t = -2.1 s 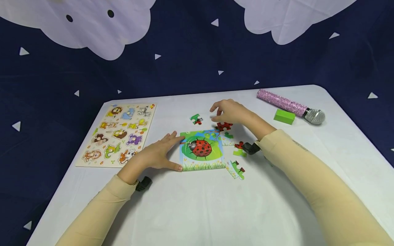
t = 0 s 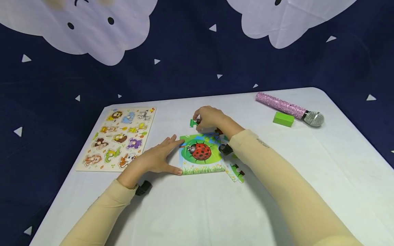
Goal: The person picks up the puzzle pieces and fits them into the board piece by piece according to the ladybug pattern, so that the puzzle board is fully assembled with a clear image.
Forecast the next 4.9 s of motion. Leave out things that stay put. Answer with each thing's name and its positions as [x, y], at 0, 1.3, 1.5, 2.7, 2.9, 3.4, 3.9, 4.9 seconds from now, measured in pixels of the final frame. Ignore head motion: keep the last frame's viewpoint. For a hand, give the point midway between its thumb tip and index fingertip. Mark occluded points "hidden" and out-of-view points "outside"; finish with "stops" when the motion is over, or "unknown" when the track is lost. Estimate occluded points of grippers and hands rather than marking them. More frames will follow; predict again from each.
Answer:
green puzzle piece with ladybug head: [195, 123] [194, 124] [195, 125] [191, 142] [191, 146] [189, 153] stops
right hand: [195, 125] [194, 126] [194, 126] [192, 145] [192, 149] [189, 156] [188, 157] [196, 142]

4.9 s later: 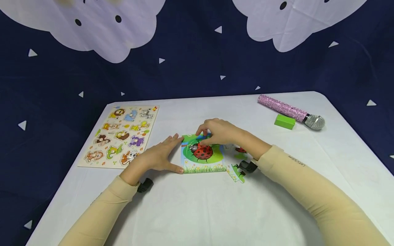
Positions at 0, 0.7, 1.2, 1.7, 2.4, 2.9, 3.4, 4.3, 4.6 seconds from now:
red black-spotted puzzle piece: hidden [223, 129] [225, 130] [227, 128] [234, 124] stops
right hand: [199, 141] [222, 129] [225, 130] [229, 128] [236, 123] [236, 121] [234, 125] stops

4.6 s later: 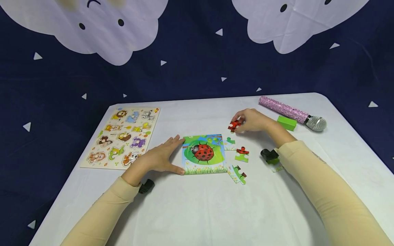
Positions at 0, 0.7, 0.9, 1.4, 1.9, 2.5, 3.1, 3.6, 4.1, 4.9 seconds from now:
red black-spotted puzzle piece: [235, 125] [219, 136] [215, 140] [206, 148] stops
right hand: [234, 128] [219, 138] [215, 143] [207, 151] [204, 154] [204, 154] [204, 155] [204, 155] [204, 155] [212, 144]

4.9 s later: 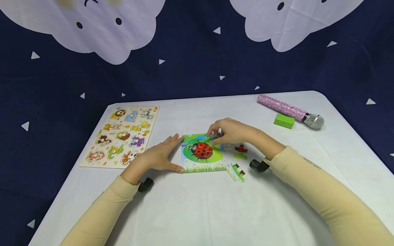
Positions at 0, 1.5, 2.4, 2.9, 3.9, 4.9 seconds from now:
red and light green puzzle piece: [241, 152] [241, 152] [240, 151] [241, 151] [245, 149] [247, 144]
right hand: [210, 142] [234, 145] [238, 154] [240, 154] [246, 151] [248, 148]

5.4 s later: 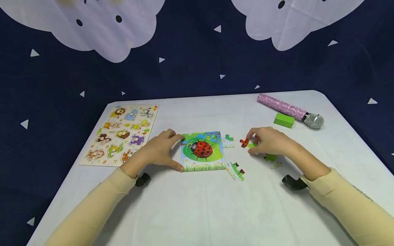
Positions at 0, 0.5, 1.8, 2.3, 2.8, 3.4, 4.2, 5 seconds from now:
red and light green puzzle piece: [247, 143] [245, 143] [217, 148] stops
right hand: [248, 147] [247, 147] [219, 151] [216, 152] [215, 151] [215, 151] [216, 148] [229, 143]

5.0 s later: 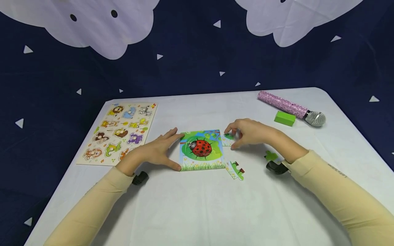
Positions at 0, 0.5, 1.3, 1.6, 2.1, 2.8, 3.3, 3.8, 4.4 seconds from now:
white and green corner puzzle piece: [227, 140] [227, 140] [227, 140] [228, 140] [221, 141] [205, 150] [195, 158] [190, 161] [188, 162]
right hand: [229, 142] [229, 142] [229, 141] [229, 141] [222, 142] [206, 151] [197, 158] [193, 162] [190, 163]

